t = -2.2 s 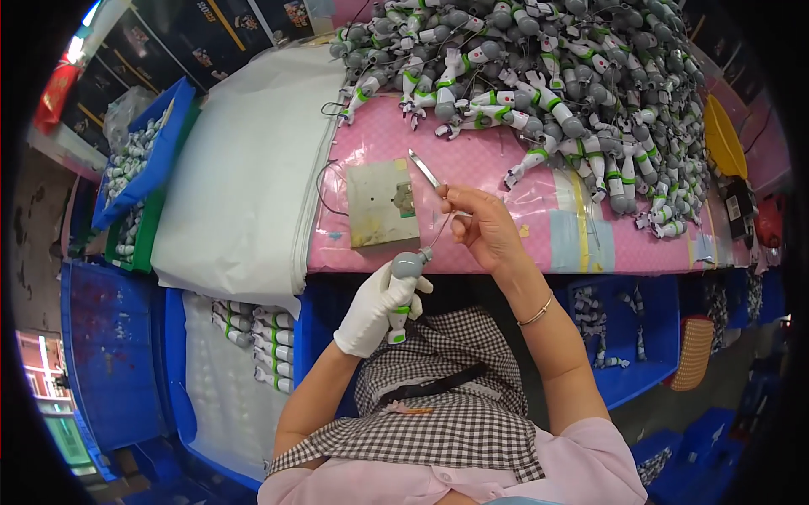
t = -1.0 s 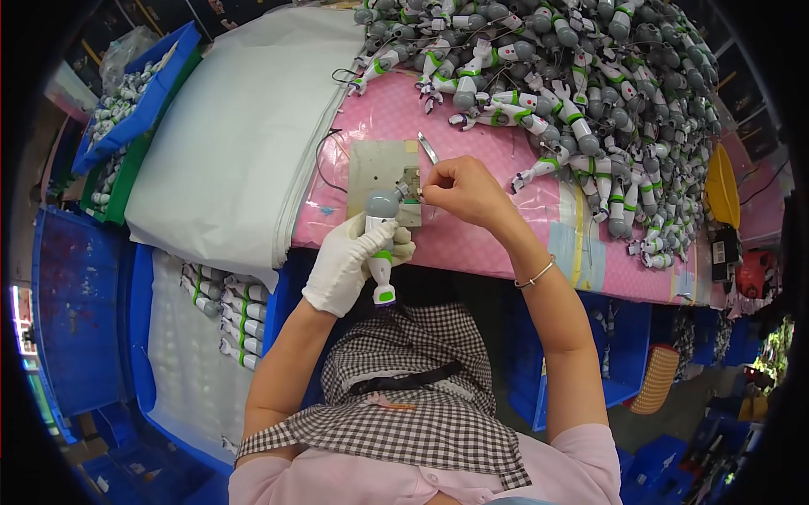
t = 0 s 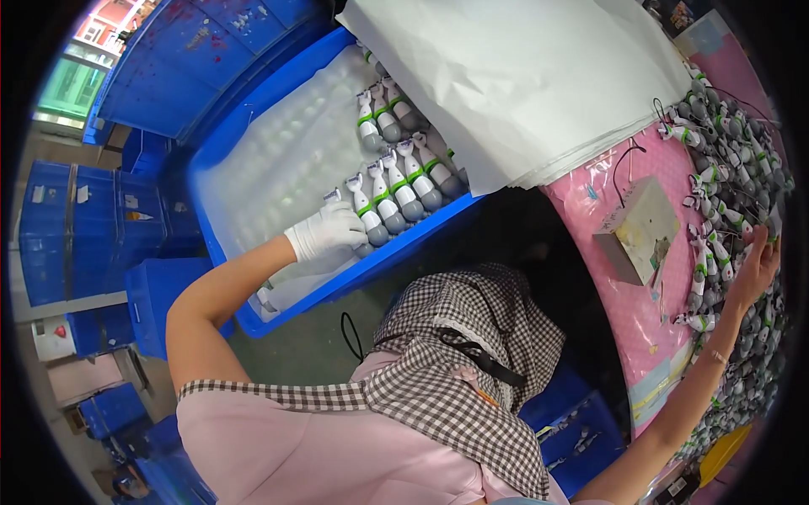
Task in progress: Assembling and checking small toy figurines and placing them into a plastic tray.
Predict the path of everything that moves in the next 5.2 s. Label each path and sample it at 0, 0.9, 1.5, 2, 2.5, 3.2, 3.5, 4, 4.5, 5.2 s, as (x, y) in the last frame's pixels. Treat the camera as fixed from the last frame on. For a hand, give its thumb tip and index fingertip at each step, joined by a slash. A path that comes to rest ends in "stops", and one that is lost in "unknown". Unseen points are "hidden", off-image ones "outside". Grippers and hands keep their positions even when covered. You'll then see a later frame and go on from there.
white, green and grey toy arm: hidden (619, 243) (581, 262) (595, 255) (620, 300) (610, 301) (612, 303) stops
thin wooden stick: hidden (676, 310) (676, 310) (661, 289) (639, 326) (627, 319) stops
left hand: (346, 247)/(362, 240) (622, 224)/(625, 204) (589, 214)/(614, 241) (616, 218)/(620, 223) (621, 310)/(613, 282) (613, 314)/(607, 280) (615, 316)/(608, 284) (614, 318)/(608, 285) (613, 321)/(608, 286) (613, 328)/(611, 290)
right hand: (759, 230)/(765, 221) (599, 309)/(618, 279) (649, 292)/(634, 283) (661, 287)/(668, 287) (633, 332)/(641, 329) (613, 323)/(620, 323) (616, 323)/(621, 325) stops

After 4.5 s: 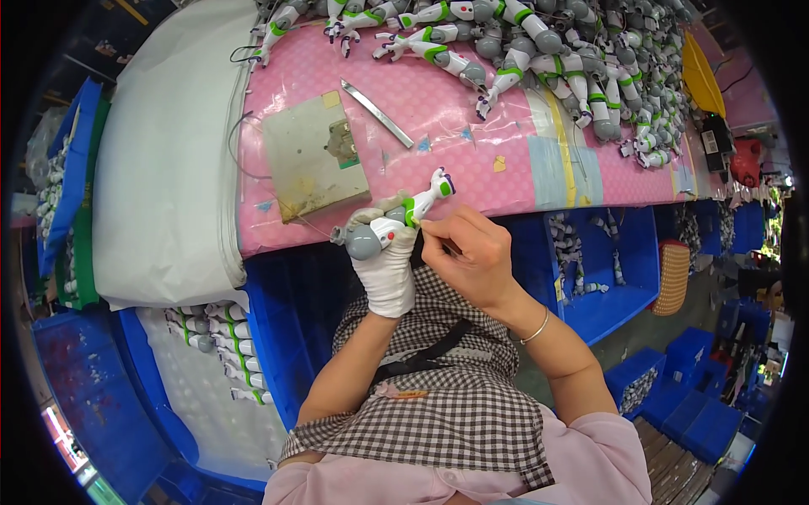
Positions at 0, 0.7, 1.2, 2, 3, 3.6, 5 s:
white, green and grey toy arm: (399, 218) (400, 220) (399, 220) (401, 219) (396, 218) (386, 220) (375, 226)
thin wooden stick: (420, 221) (420, 221) (419, 221) (417, 219) (443, 201) (404, 217) (472, 139)
left hand: (414, 228)/(377, 213) (423, 233)/(381, 213) (423, 231)/(380, 212) (423, 229)/(385, 211) (408, 232)/(373, 214) (394, 225)/(370, 220) (390, 202)/(377, 200)
right hand: (431, 232)/(428, 225) (427, 228)/(428, 223) (428, 228)/(428, 224) (431, 230)/(427, 225) (455, 212)/(455, 202) (414, 228)/(416, 223) (403, 264)/(407, 246)

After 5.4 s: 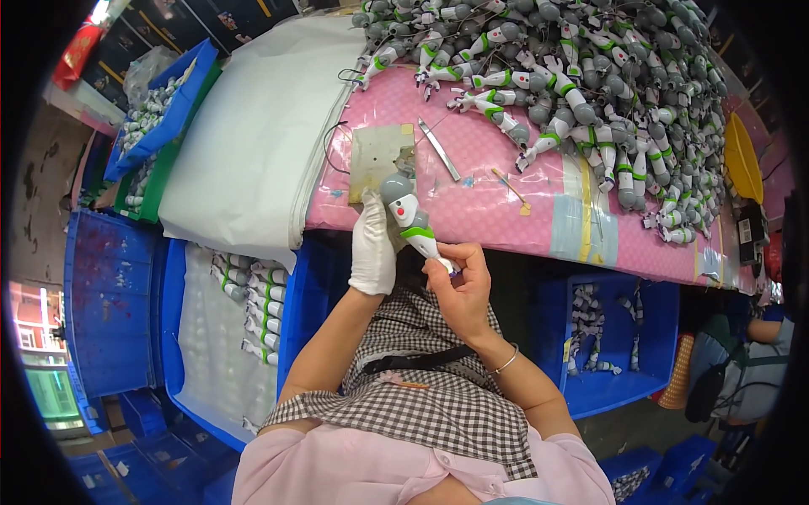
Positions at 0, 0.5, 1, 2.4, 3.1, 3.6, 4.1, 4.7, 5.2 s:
white, green and grey toy arm: (415, 226) (415, 229) (447, 218) (444, 218) (447, 219) (433, 204) (425, 181) (440, 191) (416, 214)
thin wooden stick: (508, 184) (508, 184) (489, 211) (457, 225) (466, 221) (506, 178) (497, 179) (497, 179) hidden
left hand: (363, 195)/(402, 195) (385, 207)/(400, 201) (438, 223)/(423, 213) (456, 235)/(432, 217) (455, 232)/(431, 216) (413, 209)/(414, 181) (383, 155)/(429, 138) (390, 156)/(453, 153) (385, 170)/(447, 173)
right hand: (430, 263)/(439, 249) (445, 251)/(448, 241) (491, 219)/(494, 208) (469, 240)/(463, 231) (470, 236)/(470, 225) (511, 185)/(512, 175) (457, 253)/(468, 224) (459, 266)/(441, 256) (494, 170)/(472, 173)

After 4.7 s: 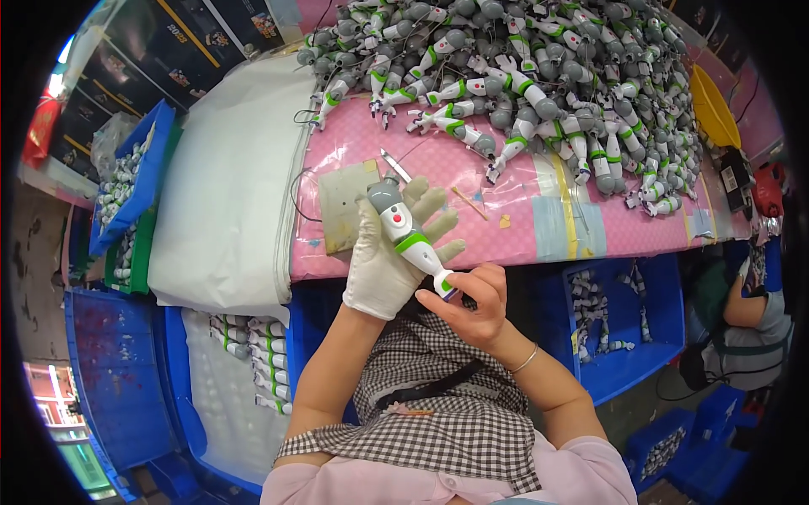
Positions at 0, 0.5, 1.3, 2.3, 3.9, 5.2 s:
white, green and grey toy arm: (408, 237) (395, 259) (403, 299) (350, 281) (232, 363) (232, 363)
white, green and grey toy arm: (460, 130) (460, 130) (460, 130) hidden (434, 169) (390, 265)
left hand: (355, 203)/(417, 184) (354, 215)/(416, 205) (406, 274)/(415, 274) (357, 261)/(371, 262) (410, 165)/(406, 141) (351, 233)/(403, 230)
right hand: (446, 295)/(425, 292) (463, 192)/(442, 198) (425, 200)/(419, 198) (405, 176)/(400, 173) (469, 179)/(455, 156) (467, 168)/(455, 152)

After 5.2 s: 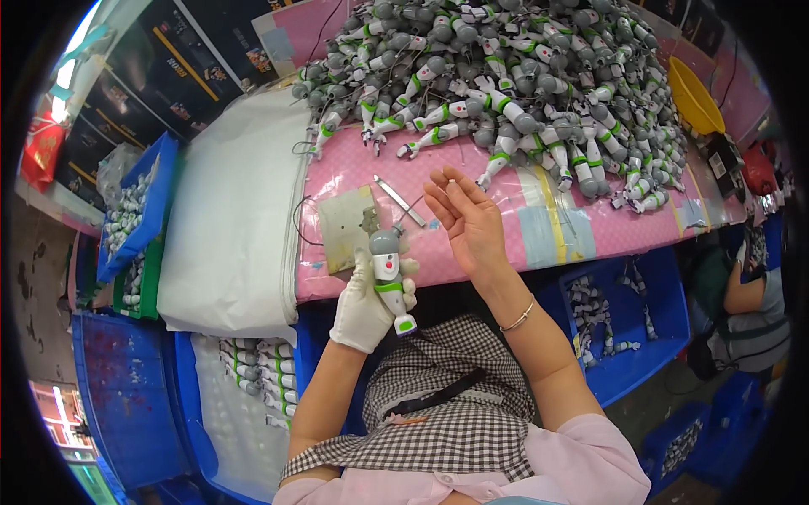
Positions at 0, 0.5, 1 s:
white, green and grey toy arm: (391, 280) (389, 307) (366, 281)
left hand: (352, 251)/(400, 246) (363, 276)/(408, 277) (363, 264)/(373, 263)
right hand: (455, 183)/(444, 170) (422, 199)/(413, 200) (394, 222)/(394, 217)

